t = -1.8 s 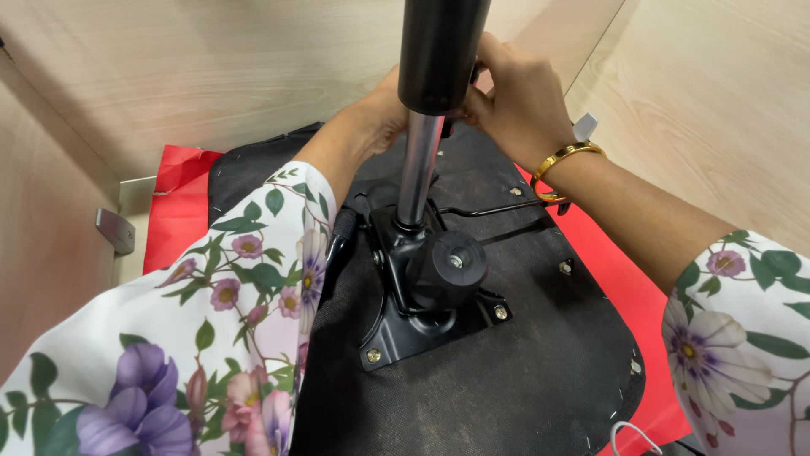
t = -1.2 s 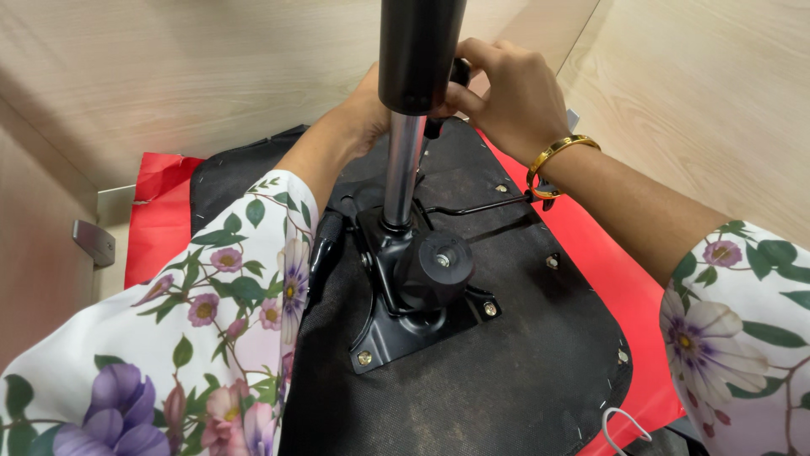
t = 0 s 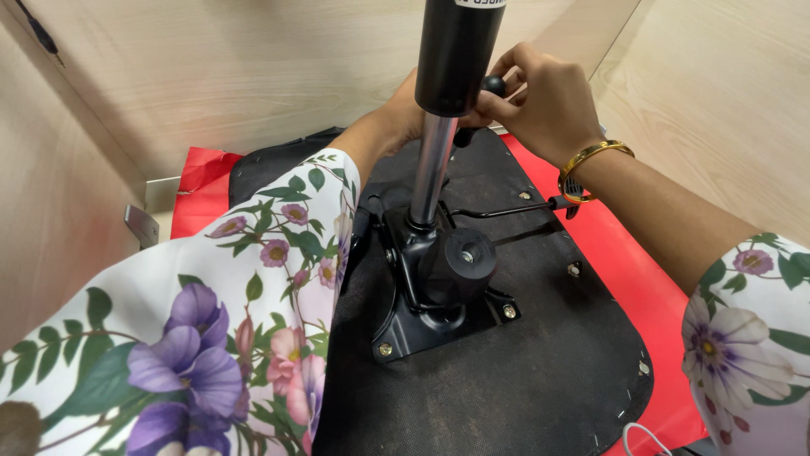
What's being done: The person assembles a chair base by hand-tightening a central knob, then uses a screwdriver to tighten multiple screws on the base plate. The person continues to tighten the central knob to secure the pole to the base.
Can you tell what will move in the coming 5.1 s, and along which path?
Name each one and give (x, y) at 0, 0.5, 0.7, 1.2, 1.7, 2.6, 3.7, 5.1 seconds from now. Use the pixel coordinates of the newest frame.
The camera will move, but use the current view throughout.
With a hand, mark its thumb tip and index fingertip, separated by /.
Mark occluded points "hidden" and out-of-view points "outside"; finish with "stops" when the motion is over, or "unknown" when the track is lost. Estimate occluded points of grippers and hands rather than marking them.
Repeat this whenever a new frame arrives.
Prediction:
left hand: (485, 124)/(486, 103) (488, 125)/(486, 103) (489, 119)/(491, 93) (489, 99)/(496, 77) (486, 118)/(479, 89) (487, 108)/(481, 108) (481, 107)/(480, 115) (487, 93)/(488, 92)
right hand: (479, 98)/(502, 77) (482, 97)/(507, 74) (482, 97)/(497, 63) (483, 92)/(495, 72) (465, 80)/(488, 71) (478, 86)/(491, 61) (484, 92)/(475, 61) (485, 91)/(483, 67)

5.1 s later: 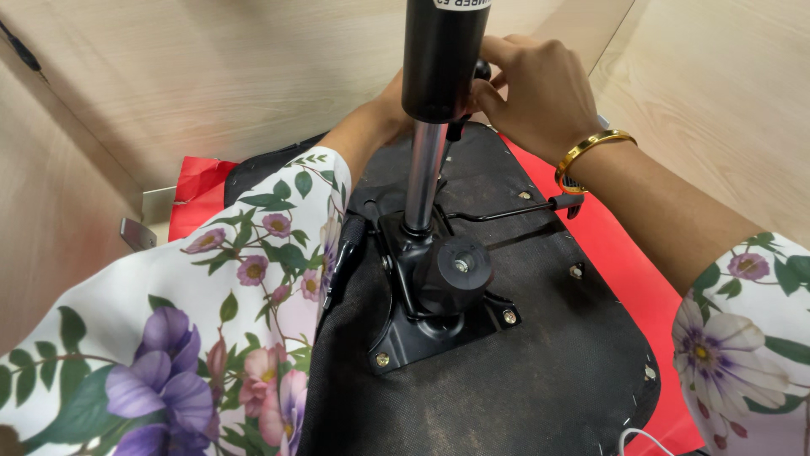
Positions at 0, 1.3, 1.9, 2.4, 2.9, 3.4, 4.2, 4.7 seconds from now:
left hand: (481, 91)/(483, 89) (478, 96)/(473, 96) (471, 83)/(474, 90) (480, 97)/(472, 105) (477, 108)/(474, 110) (476, 107)/(475, 100) (477, 104)/(480, 90) (474, 95)/(479, 89)
right hand: (479, 89)/(476, 64) (468, 75)/(491, 54) (473, 84)/(479, 61) (467, 88)/(486, 67) (460, 92)/(476, 69) (469, 91)/(487, 62) (472, 88)/(483, 59) (475, 82)/(489, 58)

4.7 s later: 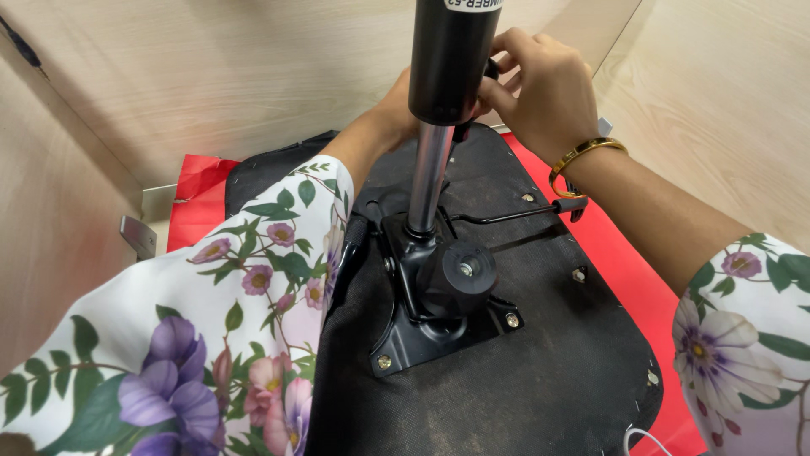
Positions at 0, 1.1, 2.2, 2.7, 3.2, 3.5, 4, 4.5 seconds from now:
black-handled screwdriver: (477, 103) (479, 107) (476, 117) (477, 116) (473, 115) (485, 116) (485, 117) (476, 122)
left hand: (480, 96)/(485, 91) (478, 105)/(475, 104) (486, 111)/(491, 82) (484, 131)/(479, 95) (483, 127)/(481, 99) (485, 120)/(489, 86) (479, 128)/(480, 104) (491, 139)/(480, 104)
right hand: (481, 83)/(495, 59) (477, 87)/(480, 67) (473, 93)/(490, 71) (480, 103)/(490, 83) (476, 103)/(484, 74) (476, 97)/(489, 76) (473, 100)/(496, 78) (479, 109)/(495, 92)

